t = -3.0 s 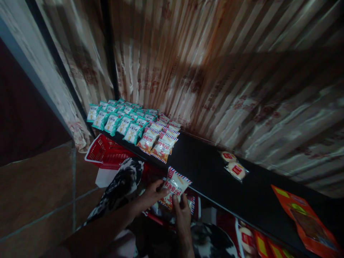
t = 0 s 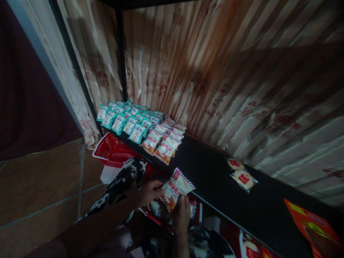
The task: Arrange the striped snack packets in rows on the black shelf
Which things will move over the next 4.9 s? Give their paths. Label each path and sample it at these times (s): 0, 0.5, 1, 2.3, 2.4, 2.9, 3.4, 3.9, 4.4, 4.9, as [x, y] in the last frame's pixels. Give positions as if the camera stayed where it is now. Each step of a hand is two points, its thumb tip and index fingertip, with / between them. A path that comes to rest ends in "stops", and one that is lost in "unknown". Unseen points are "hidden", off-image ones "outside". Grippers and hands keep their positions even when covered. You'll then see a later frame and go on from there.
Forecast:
striped-edge white and orange snack packet: [175, 191] [177, 194] [179, 195] [185, 190] [186, 190] [188, 186] [192, 181] [193, 177] [194, 173] [190, 169]
left hand: [166, 192]/[166, 190] [168, 196]/[167, 194] [168, 194]/[170, 192] [173, 187]/[175, 187] [173, 187]/[175, 184] [172, 186]/[176, 181] [177, 181]/[181, 177] [181, 180]/[186, 174] [191, 178]/[186, 168] [192, 176]/[190, 172]

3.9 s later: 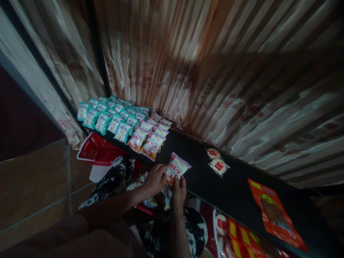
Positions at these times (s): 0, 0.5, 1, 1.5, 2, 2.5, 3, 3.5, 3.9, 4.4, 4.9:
striped-edge white and orange snack packet: [176, 170] [176, 167] [173, 163] [171, 162] [176, 156] [181, 158] [179, 159] [182, 150] [181, 139] [178, 134] [176, 131]
left hand: [165, 175]/[169, 168] [173, 172]/[170, 163] [173, 170]/[173, 166] [168, 179]/[167, 168] [172, 159]/[173, 153] [176, 164]/[176, 157] [171, 165]/[173, 158] [177, 157]/[178, 149] [178, 144]/[178, 138] [177, 141]/[175, 135] [176, 139]/[174, 135]
right hand: [177, 177]/[180, 173] [179, 176]/[182, 169] [176, 177]/[176, 170] [176, 175]/[175, 170] [178, 166]/[181, 162] [179, 164]/[180, 164] [181, 163]/[180, 167] [182, 155]/[182, 158] [181, 143]/[181, 146] [179, 138]/[179, 141] [177, 136]/[177, 139]

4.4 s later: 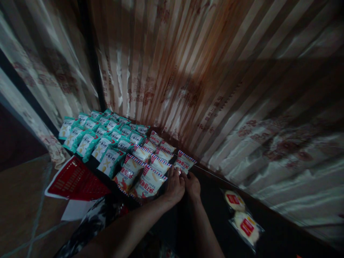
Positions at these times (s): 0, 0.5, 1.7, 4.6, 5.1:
left hand: [181, 179]/[178, 168] [180, 176]/[176, 167] [185, 185]/[185, 175] [140, 224]/[139, 218] unknown
right hand: [183, 172]/[183, 175] [181, 168]/[181, 170] [197, 177]/[199, 175] [147, 248]/[140, 243] outside

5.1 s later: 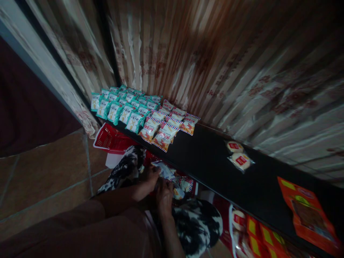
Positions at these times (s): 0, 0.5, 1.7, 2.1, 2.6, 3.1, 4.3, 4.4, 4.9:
striped-edge white and orange snack packet: [163, 171] [159, 173] [167, 183] [167, 186] [186, 174] [185, 172] [178, 172] stops
right hand: [162, 184]/[159, 178] [160, 188]/[158, 182] [176, 176]/[173, 175] [179, 181]/[175, 179] [199, 183]/[193, 180] [195, 187]/[197, 182] [175, 181]/[186, 170] [176, 181]/[186, 170] [184, 179]/[186, 171]

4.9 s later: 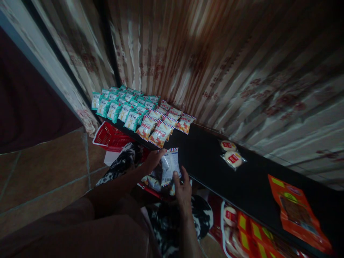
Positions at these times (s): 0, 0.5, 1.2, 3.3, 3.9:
striped-edge white and orange snack packet: [170, 166] [172, 168] [171, 167] [181, 158] [186, 147]
left hand: [165, 150]/[164, 159] [170, 157]/[172, 158] [174, 164]/[172, 159] [171, 165]/[174, 155] [177, 153]/[178, 145]
right hand: [176, 173]/[180, 167] [177, 176]/[179, 172] [176, 173]/[178, 170] [181, 168]/[181, 163] [185, 154]/[185, 154]

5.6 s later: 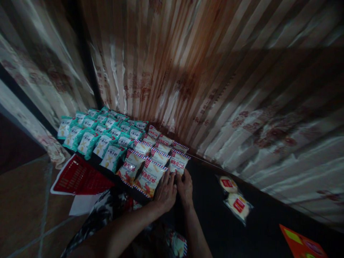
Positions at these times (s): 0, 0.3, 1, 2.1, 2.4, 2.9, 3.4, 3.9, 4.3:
left hand: [175, 186]/[174, 173] [173, 185]/[173, 172] [172, 185]/[172, 172] [174, 188]/[176, 175] [177, 199]/[180, 186] [166, 255]/[172, 235] outside/[147, 242] outside/[153, 252] outside
right hand: [179, 172]/[181, 169] [176, 170]/[177, 169] [176, 170]/[177, 168] [179, 179]/[185, 174] [182, 191]/[183, 185] [169, 243]/[164, 224] [151, 251]/[147, 240] [161, 256]/[159, 249] [164, 253]/[162, 251]

